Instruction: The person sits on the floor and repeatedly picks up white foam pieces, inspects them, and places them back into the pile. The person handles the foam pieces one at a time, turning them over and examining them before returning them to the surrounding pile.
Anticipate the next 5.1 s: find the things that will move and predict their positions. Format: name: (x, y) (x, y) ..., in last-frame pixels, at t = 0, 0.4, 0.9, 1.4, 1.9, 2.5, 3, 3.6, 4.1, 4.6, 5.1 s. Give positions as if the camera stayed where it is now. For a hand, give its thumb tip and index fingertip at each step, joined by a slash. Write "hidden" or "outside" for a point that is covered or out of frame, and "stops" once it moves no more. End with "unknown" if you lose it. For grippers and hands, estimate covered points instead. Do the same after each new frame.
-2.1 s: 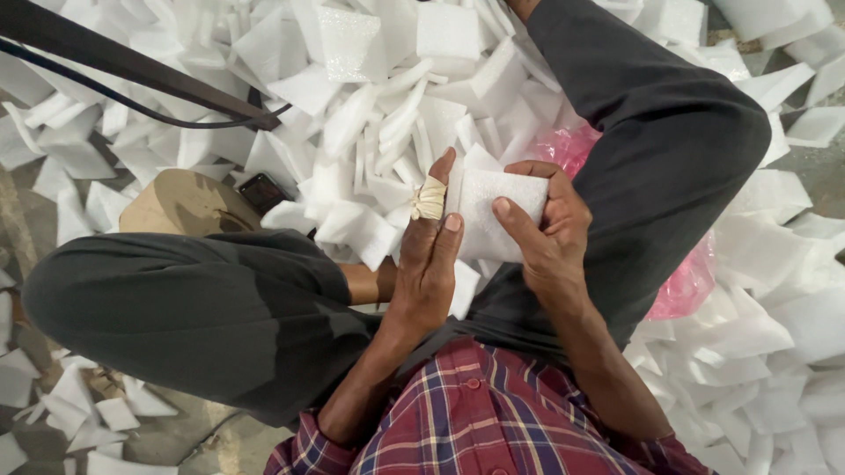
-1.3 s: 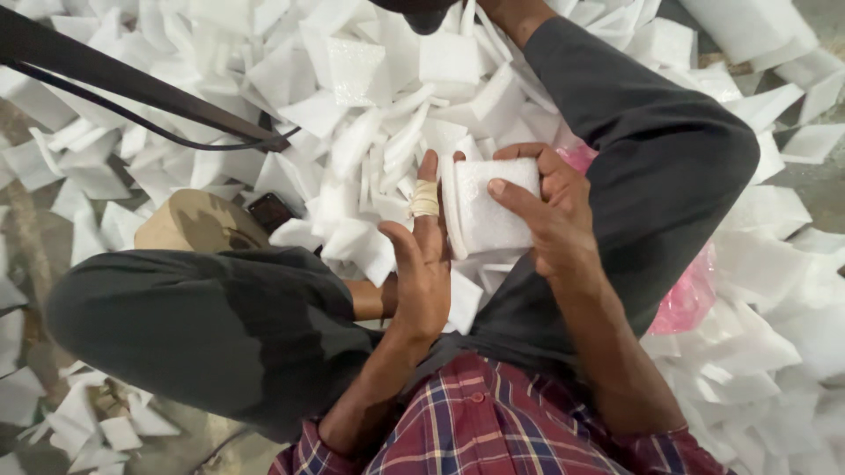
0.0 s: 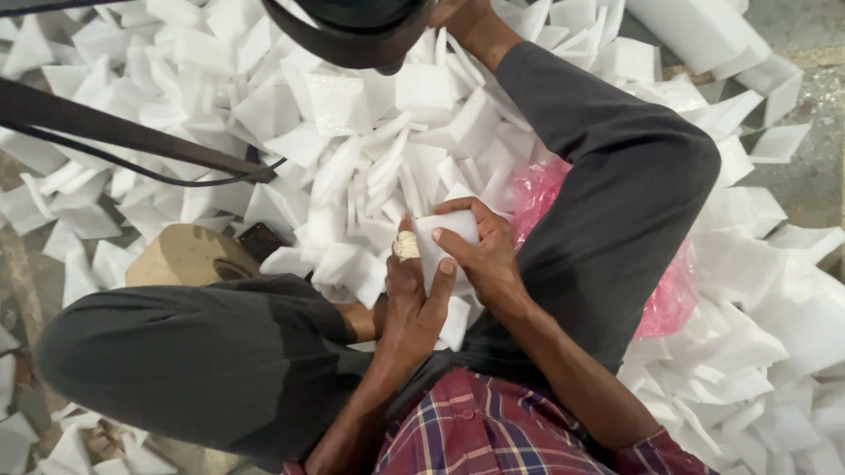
white foam corner piece: (445, 245) (451, 252) (431, 174) (424, 132) (435, 246) (431, 250) (421, 124) (537, 289) hidden hidden hidden
left hand: (447, 265)/(404, 222) (397, 256)/(407, 217) (334, 248)/(382, 183) (314, 249)/(379, 173) (413, 295)/(401, 250) (405, 288)/(399, 245) (395, 208)/(385, 169) (470, 403)/(482, 355) (331, 232)/(333, 220) (386, 201)/(383, 195) (426, 217)/(414, 178)
right hand: (437, 234)/(437, 217) (457, 228)/(437, 203) (453, 191)/(438, 168) (472, 183)/(446, 172) (479, 291)/(471, 285) (480, 294)/(469, 288) (470, 199)/(447, 186) (503, 272)/(481, 256) (498, 135)/(482, 103) (489, 178)/(481, 157) (491, 216)/(483, 196)

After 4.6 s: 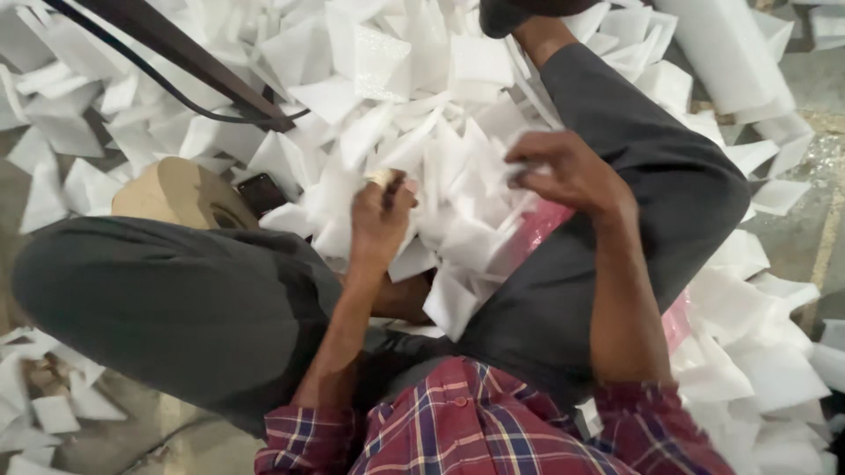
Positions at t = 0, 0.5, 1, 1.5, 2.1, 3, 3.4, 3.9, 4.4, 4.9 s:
folded white foam sheet: hidden (494, 203) (485, 201) (586, 153) (571, 161) (509, 195) (507, 180) (518, 159) (510, 180) (511, 169)
left hand: (411, 187)/(406, 180) (454, 212)/(447, 169) (414, 187)/(416, 168) (417, 204)/(397, 180) (407, 183)/(392, 158) (463, 209)/(458, 191) (472, 209)/(463, 202) (468, 216)/(452, 186) (466, 214)/(463, 167) (475, 214)/(461, 159)
right hand: (521, 183)/(516, 160) (519, 223)/(514, 201) (529, 207)/(531, 149) (614, 172)/(619, 127) (598, 171)/(602, 130) (516, 196)/(526, 158) (512, 201)/(534, 154) (518, 204)/(548, 176) (522, 190)/(546, 146) (513, 193)/(546, 151)

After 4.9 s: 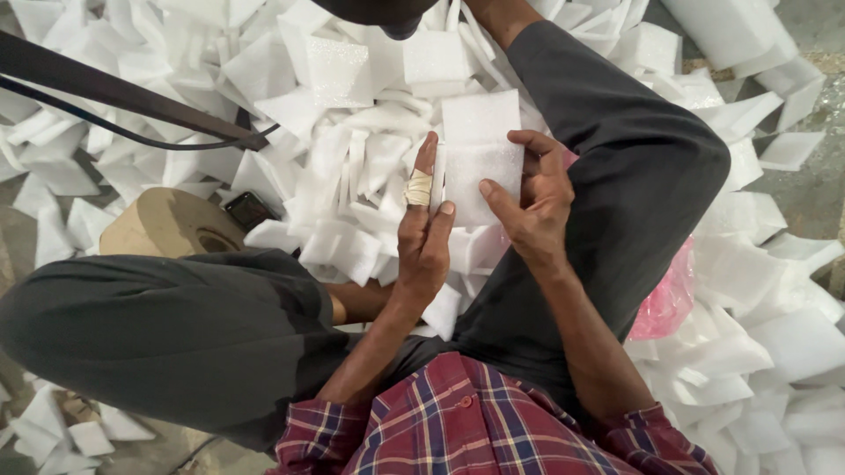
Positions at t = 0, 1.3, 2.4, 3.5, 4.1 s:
folded white foam sheet: (481, 158) (473, 183) (464, 201) (482, 219) (470, 223)
small flat white foam square: (437, 178) (425, 195) (425, 204) (435, 218) (430, 223)
left hand: (449, 209)/(429, 154) (323, 231)/(413, 142) (411, 217)/(404, 165) (403, 255)/(416, 184) (431, 258)/(429, 221)
right hand: (485, 183)/(514, 136) (475, 187)/(501, 126) (452, 203)/(477, 158) (492, 238)/(513, 164) (505, 224)/(503, 175)

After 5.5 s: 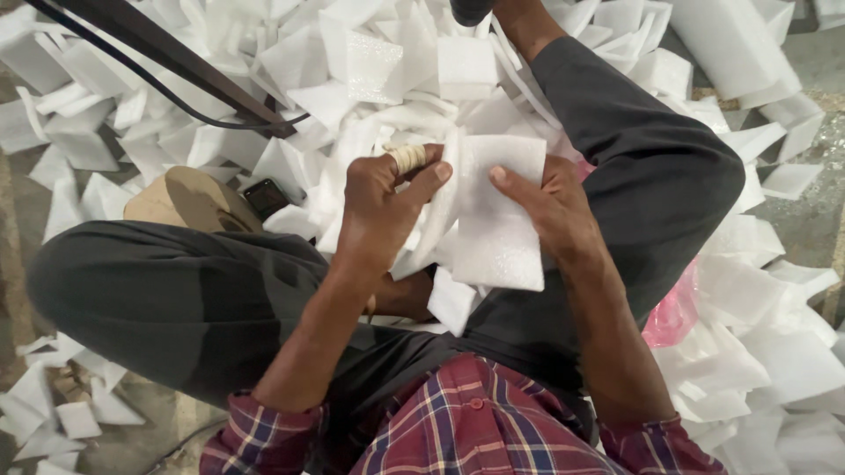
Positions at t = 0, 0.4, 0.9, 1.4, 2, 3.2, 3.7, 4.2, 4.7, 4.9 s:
folded white foam sheet: (499, 211) (507, 150) (481, 173) (499, 249) (508, 274) (520, 273) (537, 249) (523, 255) (517, 252) (516, 252)
small flat white foam square: (440, 201) (434, 137) (428, 160) (462, 234) (466, 271) (476, 265) (489, 239) (479, 242) (473, 236) (471, 235)
left hand: (445, 169)/(441, 155) (437, 86)/(444, 92) (441, 111)/(440, 124) (463, 208)/(459, 192) (461, 238)/(458, 218) (459, 227)/(469, 216) (499, 264)/(483, 205) (483, 260)/(472, 203) (478, 263)/(465, 199) (476, 263)/(461, 199)
right hand: (496, 174)/(482, 169) (498, 105)/(485, 103) (480, 131)/(469, 122) (497, 207)/(482, 203) (648, 254)/(638, 212) (539, 306)/(539, 285) (545, 239)/(557, 208) (522, 243)/(535, 210) (515, 236)/(520, 208) (514, 234)/(516, 208)

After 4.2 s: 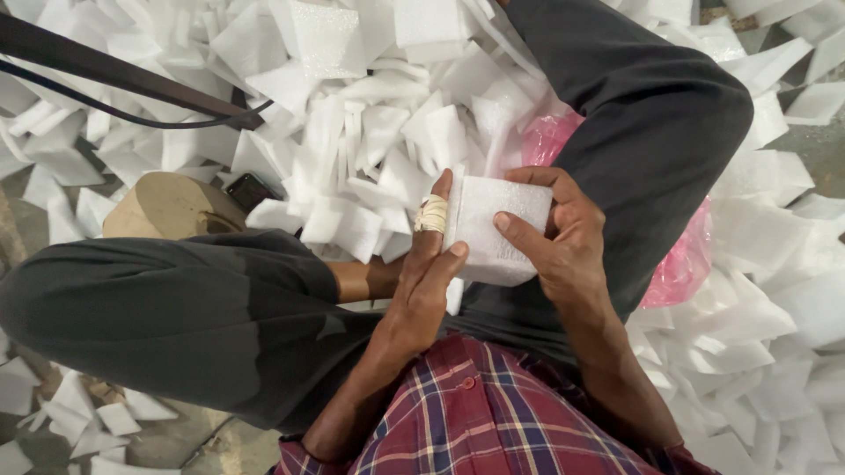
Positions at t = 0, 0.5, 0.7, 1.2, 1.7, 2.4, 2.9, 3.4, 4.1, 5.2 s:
folded white foam sheet: (502, 230) (494, 227) (493, 227) (484, 221) (453, 155) (448, 151) (466, 201) (461, 208) (445, 133) (435, 207)
small flat white foam square: (453, 222) (445, 215) (443, 216) (435, 215) (397, 149) hidden hidden hidden hidden (388, 225)
left hand: (456, 241)/(443, 180) (452, 244)/(434, 177) (449, 245)/(430, 178) (390, 230)/(430, 181) (297, 195)/(380, 108) (472, 185)/(393, 98) (480, 240)/(421, 155) (470, 251)/(405, 156) (424, 182)/(395, 136) (389, 257)/(375, 210)
right hand: (499, 217)/(510, 179) (491, 210)/(493, 179) (489, 208)/(490, 179) (477, 196)/(471, 173) (443, 117)/(434, 90) (437, 119)/(431, 99) (455, 179)/(449, 160) (472, 182)/(458, 158) (474, 140)/(467, 114) (477, 252)/(465, 234)

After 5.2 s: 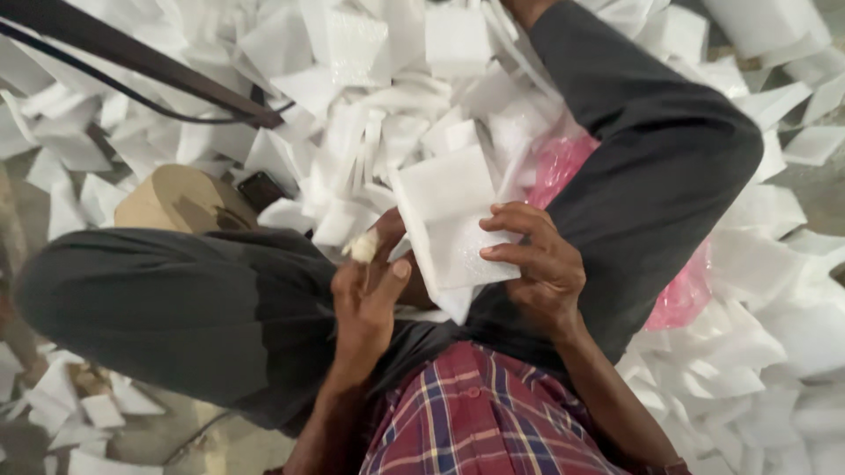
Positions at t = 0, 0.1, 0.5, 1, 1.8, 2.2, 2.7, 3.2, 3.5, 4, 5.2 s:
folded white foam sheet: (459, 220) (456, 218) (457, 227) (493, 250) hidden hidden hidden hidden hidden hidden hidden
small flat white foam square: (412, 235) (413, 226) (415, 234) (446, 254) hidden hidden hidden hidden hidden hidden hidden
long white foam sheet: hidden hidden hidden hidden hidden (523, 90) (439, 222) (713, 330) hidden hidden hidden
folded white foam sheet: (457, 42) (457, 42) (457, 42) (457, 42) (457, 42) (457, 42) (457, 42) (457, 42) (469, 84) (488, 147) (617, 89)
left hand: (411, 266)/(399, 219) (416, 261)/(406, 213) (417, 258)/(408, 214) (407, 246)/(420, 232) (426, 245)/(437, 238) (412, 229)/(417, 219) (417, 217)/(407, 204) (417, 175)/(398, 139) (421, 88)/(422, 49) (449, 178)/(433, 135) (433, 177)/(408, 141)
right hand: (496, 267)/(489, 248) (498, 267)/(487, 248) (518, 221)/(517, 186) (515, 224)/(498, 195) (530, 110)/(528, 96) (541, 137)/(548, 114) (481, 231)/(466, 210) (646, 282)/(662, 258) (675, 302)/(692, 279) (521, 118)/(490, 116) (582, 92)/(593, 79)

